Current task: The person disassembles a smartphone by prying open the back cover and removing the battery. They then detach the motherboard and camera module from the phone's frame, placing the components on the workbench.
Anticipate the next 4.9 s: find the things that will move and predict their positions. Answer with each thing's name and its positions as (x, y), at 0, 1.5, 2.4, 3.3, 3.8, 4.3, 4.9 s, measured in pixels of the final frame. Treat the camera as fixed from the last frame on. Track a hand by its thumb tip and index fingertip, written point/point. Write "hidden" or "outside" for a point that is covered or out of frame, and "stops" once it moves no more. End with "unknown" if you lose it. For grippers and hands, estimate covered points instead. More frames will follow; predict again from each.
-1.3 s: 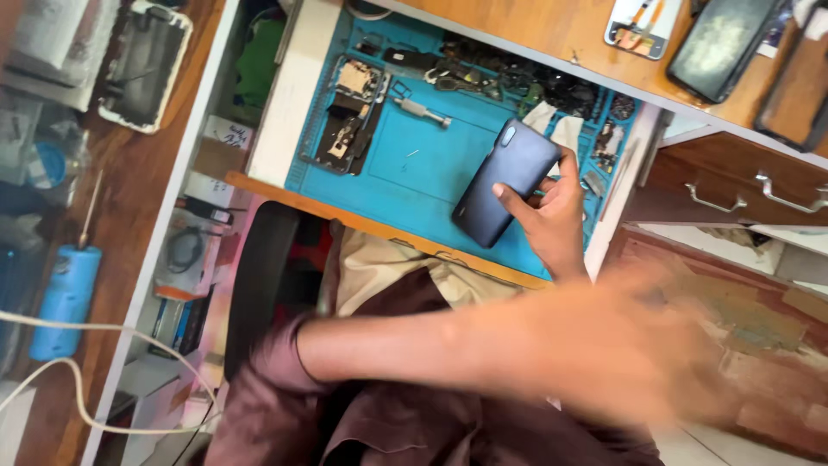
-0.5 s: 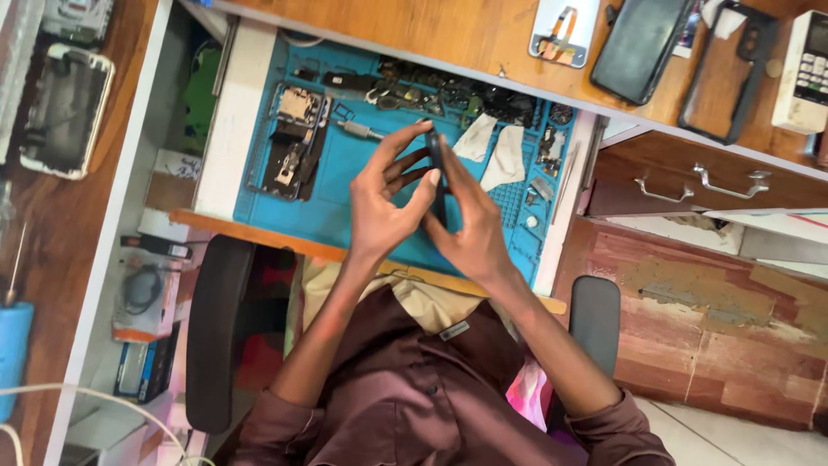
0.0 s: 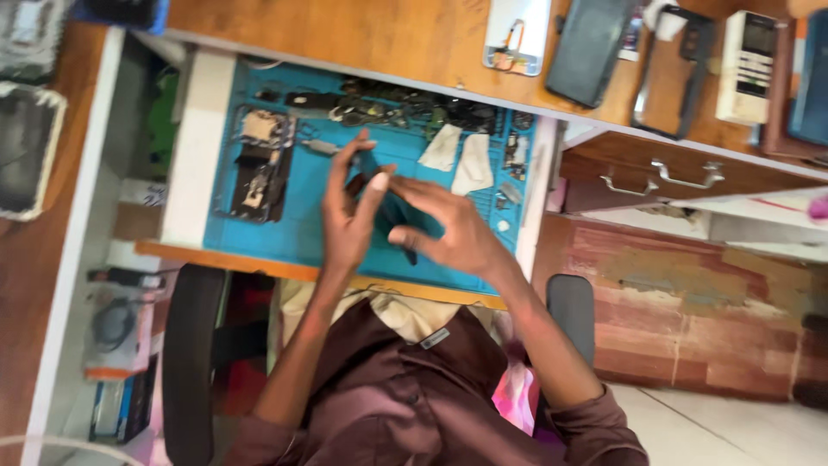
dark blue smartphone: (386, 205) (420, 190) (416, 200) (387, 203) (402, 222) stops
small flat gray metal pry blade: hidden hidden (355, 148) (453, 179) (414, 178) (399, 188) (391, 193)
left hand: (381, 175)/(367, 141) (326, 184)/(317, 180) (358, 146)/(358, 129) (401, 182)/(377, 140) (412, 202)/(391, 159) (415, 217)/(392, 167) (408, 214)/(386, 180)
right hand: (394, 240)/(393, 183) (413, 221)/(422, 175) (406, 226)/(419, 182) (441, 179)/(438, 137) (421, 179)/(415, 163) (406, 193)/(409, 173) (400, 198)/(404, 183)

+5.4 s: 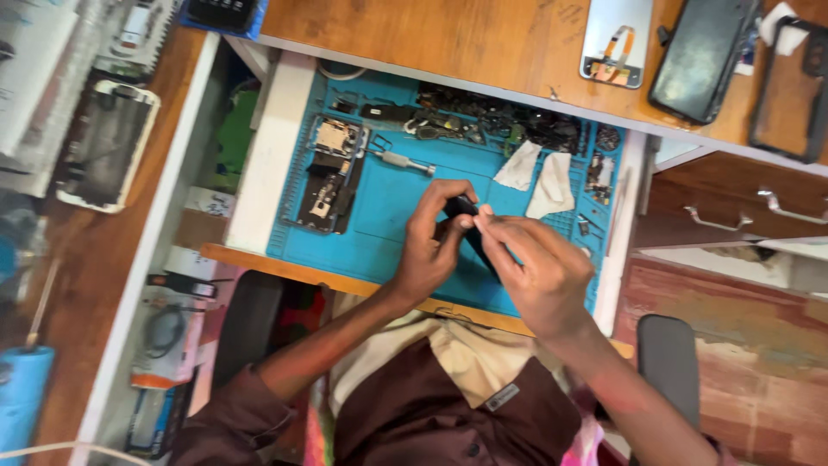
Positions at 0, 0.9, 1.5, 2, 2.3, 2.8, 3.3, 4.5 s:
dark blue smartphone: (476, 233) (487, 238) (501, 210) (495, 209) (494, 212) (491, 210) (493, 211) (482, 232)
small flat gray metal pry blade: (476, 210) (516, 209) hidden hidden hidden hidden hidden hidden
left hand: (472, 215)/(471, 197) (453, 209)/(451, 194) (457, 190)/(460, 181) (453, 195)/(458, 196) (450, 199)/(454, 204) (446, 211)/(441, 189) (441, 214)/(443, 188) (468, 264)/(458, 171)
right hand: (483, 227)/(488, 217) (518, 208)/(518, 192) (480, 252)/(510, 161) (480, 246)/(512, 155) (483, 251)/(509, 159) (481, 252)/(504, 160) (481, 252)/(507, 164) (492, 255)/(467, 210)

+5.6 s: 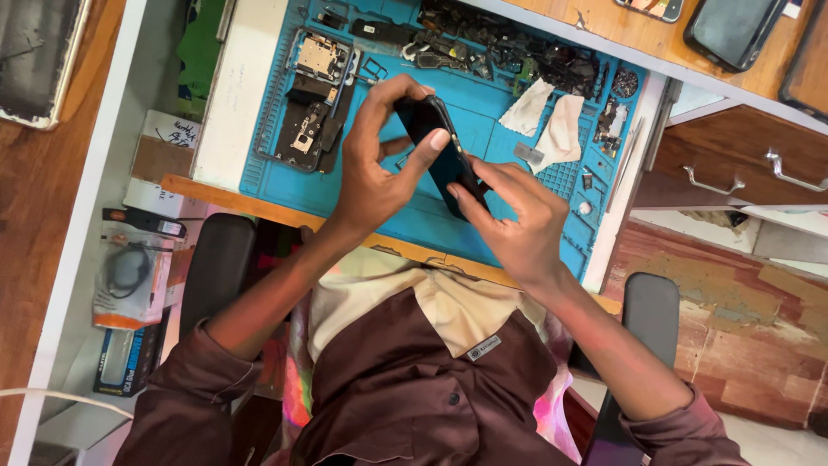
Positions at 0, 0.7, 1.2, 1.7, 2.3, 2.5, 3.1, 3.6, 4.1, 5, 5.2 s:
dark blue smartphone: (441, 153) (436, 160) (429, 156) (443, 168) (458, 181) (459, 186) (461, 187) (468, 209) (450, 195) (463, 207) (471, 197)
left hand: (442, 138)/(419, 91) (423, 142)/(408, 106) (416, 149)/(405, 109) (432, 159)/(412, 119) (465, 182)/(444, 154) (469, 193)/(456, 155) (478, 211)/(455, 159) (489, 249)/(470, 141) (477, 237)/(470, 164) (486, 244)/(492, 182) (481, 235)/(482, 153)
right hand: (455, 189)/(468, 157) (436, 210)/(452, 168) (431, 213)/(446, 174) (451, 198)/(458, 169) (480, 197)/(481, 180) (484, 203)/(489, 190) (494, 190)/(486, 182) (510, 224)/(505, 187) (506, 218)/(500, 185) (517, 204)/(506, 183) (508, 201)/(499, 160)

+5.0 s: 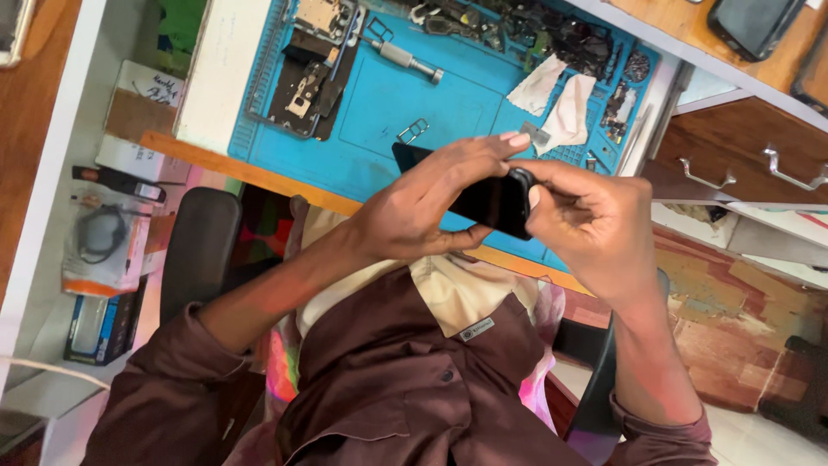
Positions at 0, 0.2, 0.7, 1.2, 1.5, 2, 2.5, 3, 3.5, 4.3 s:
dark blue smartphone: (474, 192) (483, 181) (448, 116) (412, 118) (406, 122) (392, 114) (389, 122) (386, 123) (397, 120) (411, 127)
small flat gray metal pry blade: (536, 135) (536, 135) (536, 135) (531, 128) (536, 135) (448, 185) (454, 183) (455, 177) (456, 175) (459, 181)
left hand: (494, 231)/(508, 166) (489, 221)/(498, 135) (434, 138)/(404, 56) (425, 118)/(415, 97) (426, 117)/(410, 96) (437, 126)/(379, 52) (439, 130)/(375, 67) (444, 135)/(351, 77) (456, 151)/(368, 60) (454, 164)/(391, 68)
right hand: (530, 190)/(520, 168) (522, 187)/(514, 143) (473, 195)/(493, 134) (538, 137)/(546, 121) (534, 136)/(543, 126) (464, 195)/(459, 178) (462, 194)/(465, 186) (456, 187)/(464, 178) (465, 186)/(465, 175) (465, 192)/(467, 192)

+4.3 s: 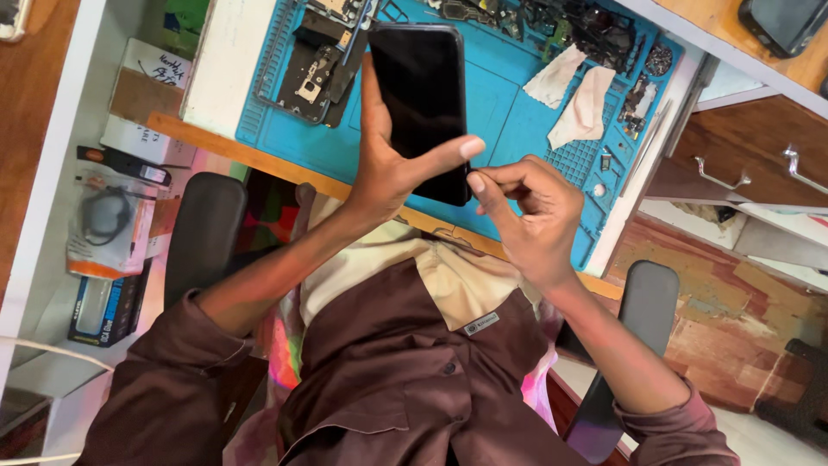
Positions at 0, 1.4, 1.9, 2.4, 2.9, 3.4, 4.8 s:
dark blue smartphone: (422, 113) (407, 118) (435, 134) (437, 138) (448, 150) (450, 148) (443, 139)
small flat gray metal pry blade: (471, 171) hidden (481, 165) (477, 173) (484, 152) (489, 152) (492, 151)
left hand: (466, 153)/(403, 49) (455, 164)/(357, 35) (464, 181)/(406, 55) (473, 180)/(413, 73) (491, 193)/(437, 133) (477, 169)/(430, 107) (455, 118)/(425, 87)
right hand: (475, 182)/(478, 182) (457, 197)/(467, 198) (489, 169)/(494, 152) (485, 173)/(492, 163) (485, 170)/(491, 163) (503, 155)/(510, 145) (498, 153)/(507, 138)

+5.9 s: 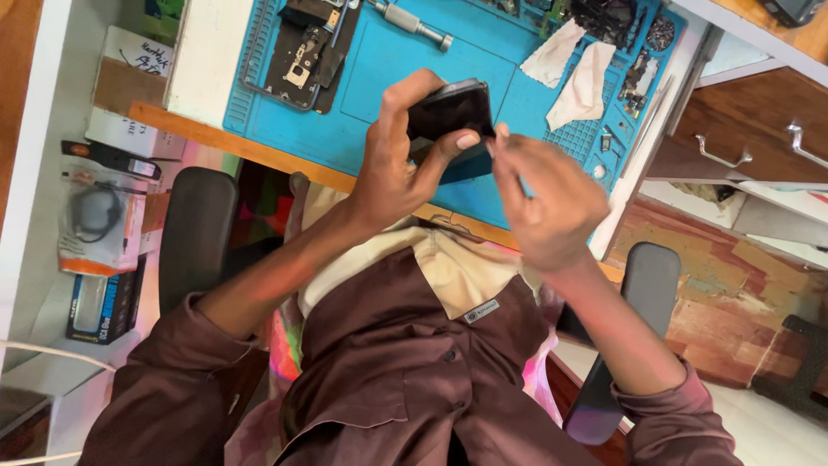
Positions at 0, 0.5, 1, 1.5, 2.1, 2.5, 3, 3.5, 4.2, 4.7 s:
dark blue smartphone: (452, 127) (454, 122) (462, 137) (472, 142) (470, 141) (474, 149) (480, 145) (482, 143) (485, 143) (435, 131)
small flat gray metal pry blade: (493, 138) (493, 136) (534, 166) (533, 162) (532, 158) (530, 163) (543, 149) (536, 157) (535, 142) (542, 134)
left hand: (473, 136)/(437, 88) (488, 167)/(455, 49) (479, 193)/(472, 71) (473, 192)/(464, 55) (465, 178)/(469, 89) (464, 184)/(473, 98) (463, 175)/(476, 85) (461, 181)/(483, 92) (460, 179)/(482, 79) (446, 169)/(409, 19)
right hand: (498, 148)/(502, 134) (495, 145)/(503, 130) (535, 160)/(548, 152) (547, 166)/(554, 146) (536, 168)/(544, 157) (533, 172)/(539, 149) (554, 147)/(555, 138) (541, 159)/(551, 145) (546, 136)/(552, 123) (530, 137)/(529, 116)

